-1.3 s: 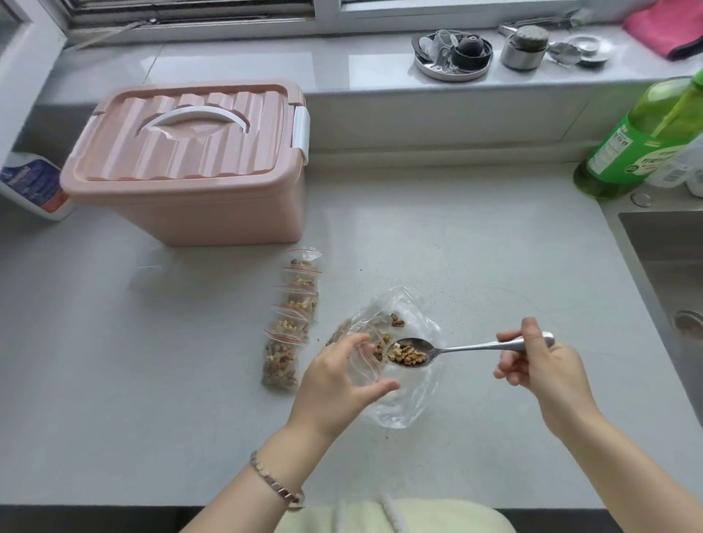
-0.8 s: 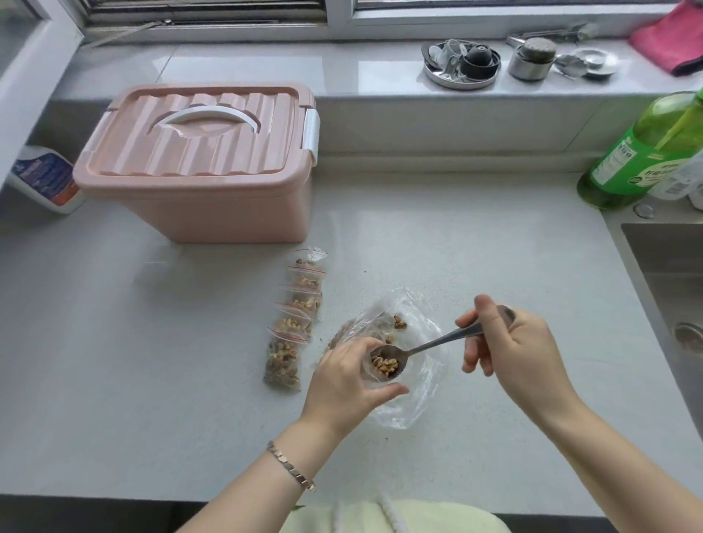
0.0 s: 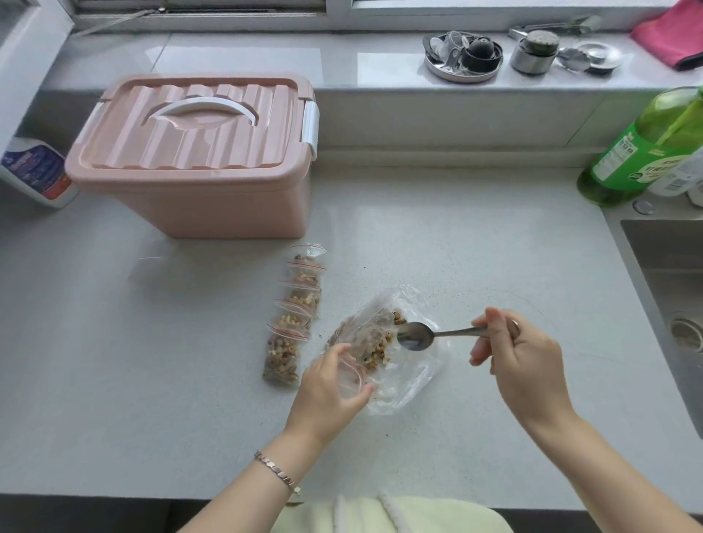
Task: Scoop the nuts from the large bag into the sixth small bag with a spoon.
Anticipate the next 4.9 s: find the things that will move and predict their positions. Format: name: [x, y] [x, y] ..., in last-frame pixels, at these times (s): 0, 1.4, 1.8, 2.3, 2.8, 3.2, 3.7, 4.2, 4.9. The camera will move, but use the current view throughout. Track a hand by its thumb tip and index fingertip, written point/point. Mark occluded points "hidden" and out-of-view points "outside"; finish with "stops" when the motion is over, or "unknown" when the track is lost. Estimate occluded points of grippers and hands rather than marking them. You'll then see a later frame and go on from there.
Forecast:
metal spoon: [456, 333] [429, 361] [462, 339] [402, 357] [420, 355] [403, 366] [398, 383] [423, 383] [437, 334]
small zip bag: [350, 376] [326, 356] [348, 370] [354, 372] [326, 373] [325, 381] [330, 380] [313, 372] [351, 365]
left hand: [376, 382]/[354, 342] [349, 363]/[340, 332] [372, 377]/[359, 356] [382, 374]/[360, 354] [351, 373]/[333, 358] [348, 382]/[334, 370] [350, 383]/[342, 372] [345, 371]/[326, 349] [374, 371]/[357, 349]
right hand: [488, 304]/[470, 328] [478, 342]/[453, 356] [520, 301]/[489, 327] [428, 344]/[409, 357] [447, 334]/[431, 352] [434, 348]/[419, 360] [423, 375]/[406, 382] [464, 366]/[441, 380] [489, 284]/[458, 319]

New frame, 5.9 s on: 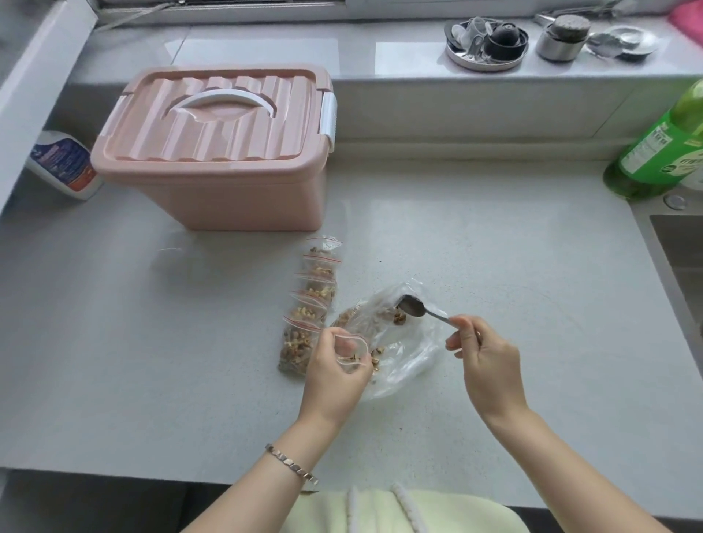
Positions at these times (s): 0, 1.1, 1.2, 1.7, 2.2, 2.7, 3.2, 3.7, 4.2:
metal spoon: [437, 316] [472, 353] [478, 343] [424, 343] [463, 353] [417, 354] [411, 373] [443, 360] [460, 337]
small zip bag: [350, 352] [356, 349] [362, 353] [368, 358] [325, 351] [333, 360] [341, 361] [348, 355] [362, 358]
left hand: [369, 350]/[358, 339] [380, 349]/[369, 334] [382, 355]/[375, 340] [388, 362]/[377, 343] [347, 349]/[337, 338] [353, 362]/[344, 348] [361, 368]/[353, 353] [369, 360]/[361, 347] [378, 363]/[370, 346]
right hand: [460, 318]/[444, 320] [524, 333]/[496, 350] [537, 318]/[506, 338] [457, 307]/[435, 339] [506, 329]/[479, 350] [444, 345]/[424, 354] [440, 361]/[422, 371] [493, 349]/[466, 361] [525, 299]/[489, 327]

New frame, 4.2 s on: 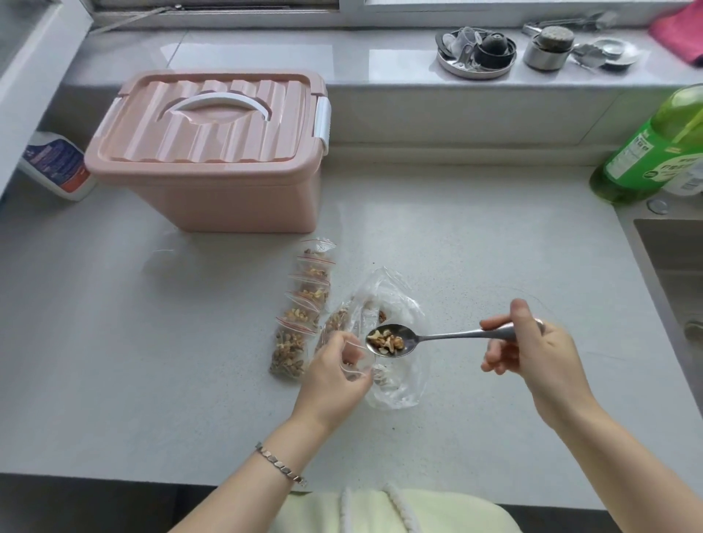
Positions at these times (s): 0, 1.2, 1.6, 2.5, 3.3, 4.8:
metal spoon: [450, 335] [408, 329] [420, 310] [425, 343] [449, 314] [422, 362]
large clear plastic bag of nuts: [380, 339] [380, 339] [381, 330] [395, 339] [389, 345] [389, 345]
small zip bag: [355, 357] [362, 370] [357, 371] [366, 366] [351, 359] [346, 366]
left hand: [371, 362]/[363, 345] [376, 377]/[379, 339] [367, 375]/[357, 368] [373, 370]/[366, 364] [366, 361]/[362, 348] [366, 374]/[360, 364]
right hand: [513, 297]/[479, 326] [446, 306]/[424, 324] [457, 292]/[436, 308] [463, 323]/[443, 340] [512, 267]/[478, 302] [454, 344]/[434, 360]

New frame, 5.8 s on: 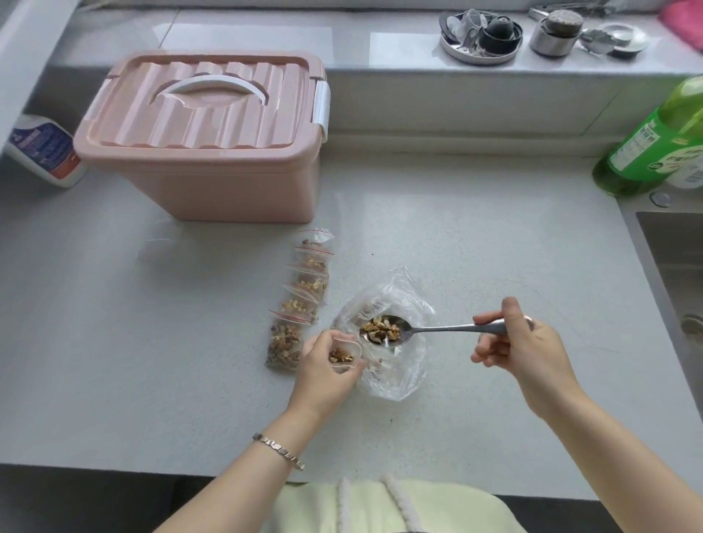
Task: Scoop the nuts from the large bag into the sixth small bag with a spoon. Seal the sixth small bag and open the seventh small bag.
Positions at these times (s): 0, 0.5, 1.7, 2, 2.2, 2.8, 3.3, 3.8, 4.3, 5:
metal spoon: [445, 329] [395, 334] [436, 339] [402, 343] [440, 331] [423, 358] [400, 358] stops
small zip bag: [344, 354] [348, 357] [343, 359] [343, 358] [339, 360] [277, 355] [274, 368] stops
small zip bag: [158, 249] [158, 249] [158, 249] [158, 249] [158, 249] [158, 249] [158, 249] [152, 236] [164, 249] [338, 288]
left hand: [365, 360]/[357, 341] [372, 361]/[357, 345] [365, 365]/[354, 347] [364, 363]/[353, 346] [360, 364]/[350, 349] [296, 350]/[270, 343] [261, 343]/[240, 325] [172, 254]/[153, 240] [167, 252]/[161, 260] [350, 292]/[367, 300]
right hand: [502, 294]/[471, 320] [415, 309]/[402, 334] [488, 306]/[458, 331] [443, 323]/[416, 340] [488, 303]/[459, 327] [445, 349]/[443, 356] [439, 354]/[448, 340] [256, 274]/[256, 272] [236, 258]/[237, 259] [340, 310]/[338, 292]

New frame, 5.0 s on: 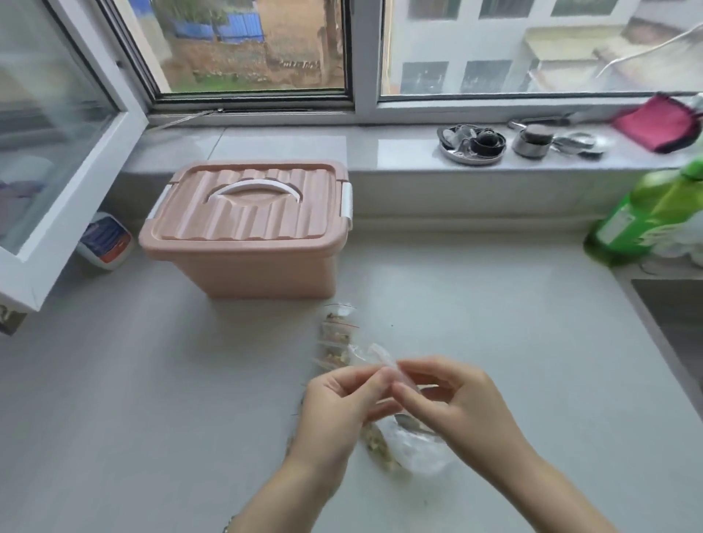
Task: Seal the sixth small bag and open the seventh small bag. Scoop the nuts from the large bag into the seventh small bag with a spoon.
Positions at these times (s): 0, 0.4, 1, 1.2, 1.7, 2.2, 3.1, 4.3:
metal spoon: [411, 424] [411, 424] [411, 424] [411, 424] [411, 424] [411, 424] [411, 424] [512, 392]
small zip bag: [387, 368] [435, 388] [436, 430] [437, 429] [449, 410] [443, 436] [400, 433] [405, 458]
left hand: [400, 373]/[413, 379] [443, 387]/[449, 396] [430, 418]/[425, 432] [414, 408]/[404, 423] [471, 455]/[433, 368] [448, 445]/[438, 396] [416, 438]/[397, 432] [430, 467]/[416, 450]
right hand: [388, 388]/[386, 372] [430, 401]/[416, 402] [433, 421]/[433, 436] [443, 419]/[445, 428] [447, 425]/[456, 428] [421, 437]/[426, 447] [485, 424]/[469, 410] [525, 323]/[513, 346]

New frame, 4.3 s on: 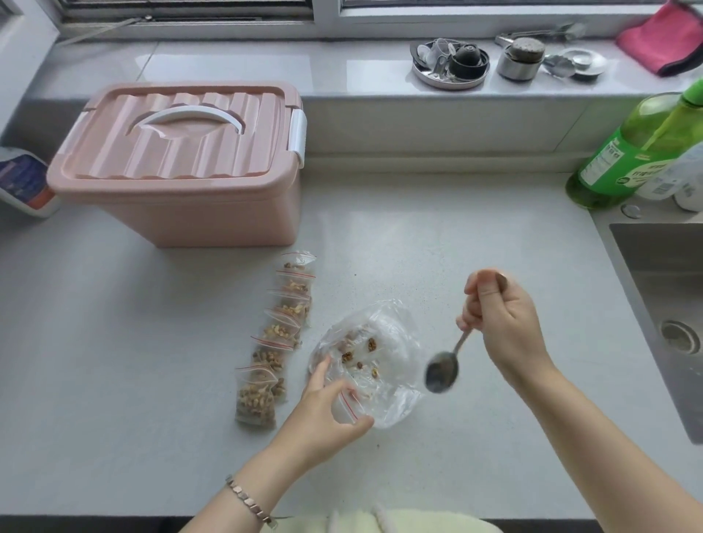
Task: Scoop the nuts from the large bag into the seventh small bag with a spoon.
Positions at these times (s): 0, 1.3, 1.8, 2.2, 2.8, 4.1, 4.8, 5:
metal spoon: [462, 340] [502, 397] [498, 402] [465, 341] [429, 329] [449, 350] [418, 337] [385, 355]
large clear plastic bag of nuts: [368, 360] [384, 353] [382, 351] [387, 348] [396, 340] stops
small zip bag: [349, 407] [368, 413] [342, 407] [348, 400] [366, 376] [355, 376] [362, 368] [359, 368]
left hand: [375, 414]/[364, 398] [377, 423]/[369, 407] [355, 412]/[344, 392] [363, 393]/[360, 362] [382, 378]/[371, 354] [380, 378]/[363, 371] [382, 370]/[363, 353] [382, 374]/[365, 354]
right hand: [479, 267]/[464, 293] [440, 345]/[456, 337] [437, 342]/[471, 344] [470, 271]/[475, 326] [446, 329]/[435, 329] [492, 327]/[467, 344] [444, 292]/[425, 327] [391, 329]/[391, 357]

